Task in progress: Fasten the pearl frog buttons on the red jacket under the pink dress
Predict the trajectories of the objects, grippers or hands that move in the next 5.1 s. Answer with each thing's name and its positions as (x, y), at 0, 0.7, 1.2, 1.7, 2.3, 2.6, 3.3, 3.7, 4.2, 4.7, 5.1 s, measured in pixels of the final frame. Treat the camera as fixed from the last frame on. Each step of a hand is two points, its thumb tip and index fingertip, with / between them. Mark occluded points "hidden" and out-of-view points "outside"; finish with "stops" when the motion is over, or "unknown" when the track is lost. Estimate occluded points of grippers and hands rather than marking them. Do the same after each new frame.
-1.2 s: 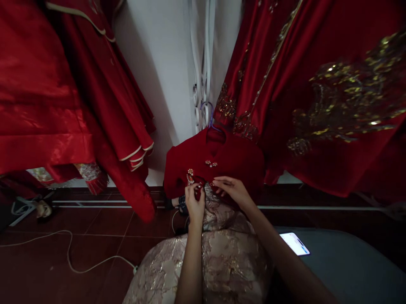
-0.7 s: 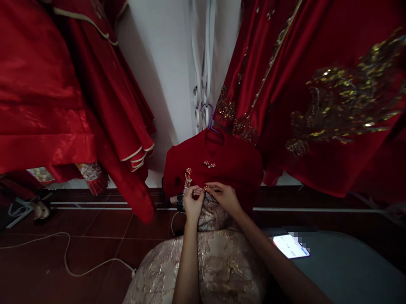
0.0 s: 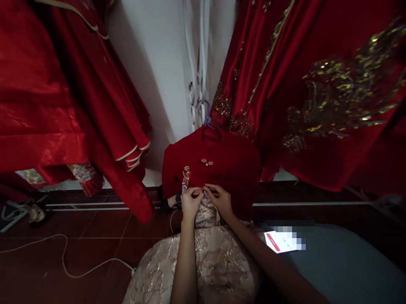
left hand: (202, 193)/(202, 190) (195, 192)/(195, 188) (202, 192)/(199, 190) (202, 192)/(199, 190) (202, 192)/(200, 191) (202, 191)/(199, 191) (206, 194)/(205, 194) (188, 173)/(191, 173) stops

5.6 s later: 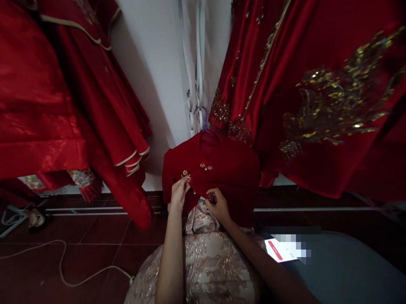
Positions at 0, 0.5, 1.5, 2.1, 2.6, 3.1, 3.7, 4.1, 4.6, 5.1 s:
red jacket with pearl frog buttons: (211, 171) (211, 170) (211, 171) (213, 170) (211, 170) (211, 172) (214, 148) (213, 153) (178, 201) (178, 201)
pink brocade dress: (202, 260) (202, 260) (202, 260) (202, 260) (202, 260) (202, 260) (202, 260) (202, 260) (215, 235) (214, 235)
left hand: (187, 179)/(189, 177) (189, 177)/(185, 173) (206, 169)/(205, 166) (196, 162)/(196, 162) (184, 183)/(187, 179) (202, 163)/(198, 152) (175, 157)/(175, 148) (163, 156)/(164, 158) (177, 180)/(172, 169) (174, 154)/(172, 161)
right hand: (209, 200)/(207, 195) (209, 201)/(207, 196) (209, 201)/(208, 196) (209, 201)/(208, 196) (210, 200)/(211, 198) (206, 154)/(209, 153) (234, 151)/(243, 149) (242, 144)/(248, 154) (243, 147)/(240, 146) (250, 141)/(247, 141)

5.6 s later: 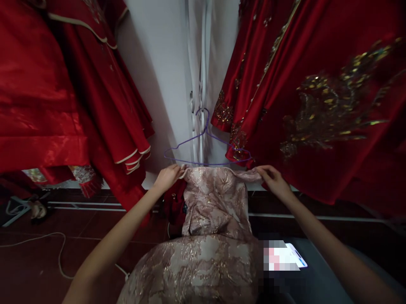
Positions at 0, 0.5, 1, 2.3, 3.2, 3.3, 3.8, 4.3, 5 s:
red jacket with pearl frog buttons: (174, 203) (174, 203) (174, 203) (174, 203) (177, 202) (176, 202) (167, 189) (180, 174) (182, 177)
left hand: (184, 174)/(182, 174) (210, 178)/(211, 176) (212, 179)/(214, 178) (171, 166)/(172, 168) (180, 186)/(179, 184) (178, 190)/(177, 188) (165, 171)/(164, 175) (185, 133)/(178, 141) (194, 137)/(191, 144)
right hand: (257, 171)/(255, 171) (266, 164)/(264, 163) (261, 153)/(258, 151) (245, 143)/(244, 144) (240, 147)/(240, 148) (241, 147)/(240, 148) (241, 147)/(240, 149) (243, 151)/(242, 151) (240, 150)/(243, 155)

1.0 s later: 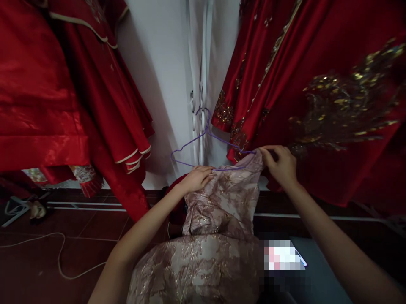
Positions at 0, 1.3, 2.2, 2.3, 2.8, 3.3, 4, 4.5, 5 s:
red jacket with pearl frog buttons: (176, 207) (176, 207) (178, 201) (177, 201) (169, 189) (183, 174) (186, 177) (180, 173) (176, 176)
left hand: (213, 179)/(215, 177) (171, 165)/(173, 167) (181, 186)/(180, 183) (179, 190)/(177, 187) (166, 171)/(165, 174) (186, 132)/(179, 141) (196, 137)/(192, 143) (189, 138)/(189, 143) unknown
right hand: (263, 152)/(260, 151) (247, 143)/(245, 143) (242, 146)/(241, 148) (242, 146)/(241, 148) (243, 146)/(241, 148) (245, 150)/(244, 151) (242, 149)/(245, 155) (207, 159)/(204, 162) (204, 155)/(200, 154)

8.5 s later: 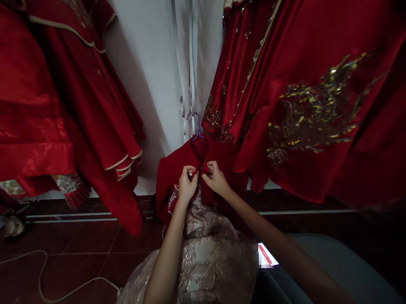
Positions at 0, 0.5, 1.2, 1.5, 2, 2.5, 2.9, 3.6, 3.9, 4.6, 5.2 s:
left hand: (197, 174)/(196, 170) (198, 171)/(198, 166) (198, 177)/(199, 175) (201, 177)/(201, 175) (203, 174)/(201, 175) (200, 176)/(202, 175) (195, 175)/(200, 176) (174, 186)/(174, 183) (177, 187)/(177, 183) (179, 185)/(179, 181) (181, 187)/(179, 183)
right hand: (204, 176)/(206, 170) (205, 179)/(206, 171) (203, 174)/(203, 169) (204, 174)/(202, 168) (203, 172)/(201, 163) (204, 193)/(204, 171) (226, 180)/(229, 172) (195, 198)/(195, 183) (186, 188)/(185, 176) (185, 186)/(185, 176) (185, 185)/(184, 175)

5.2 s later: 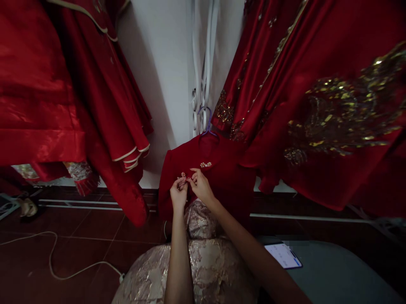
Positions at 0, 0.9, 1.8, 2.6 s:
left hand: (188, 183)/(185, 178) (185, 191)/(186, 184) (192, 192)/(194, 186) (195, 196)/(195, 194)
right hand: (192, 181)/(191, 170) (202, 184)/(198, 182) (210, 207)/(208, 203) (200, 194)/(198, 191)

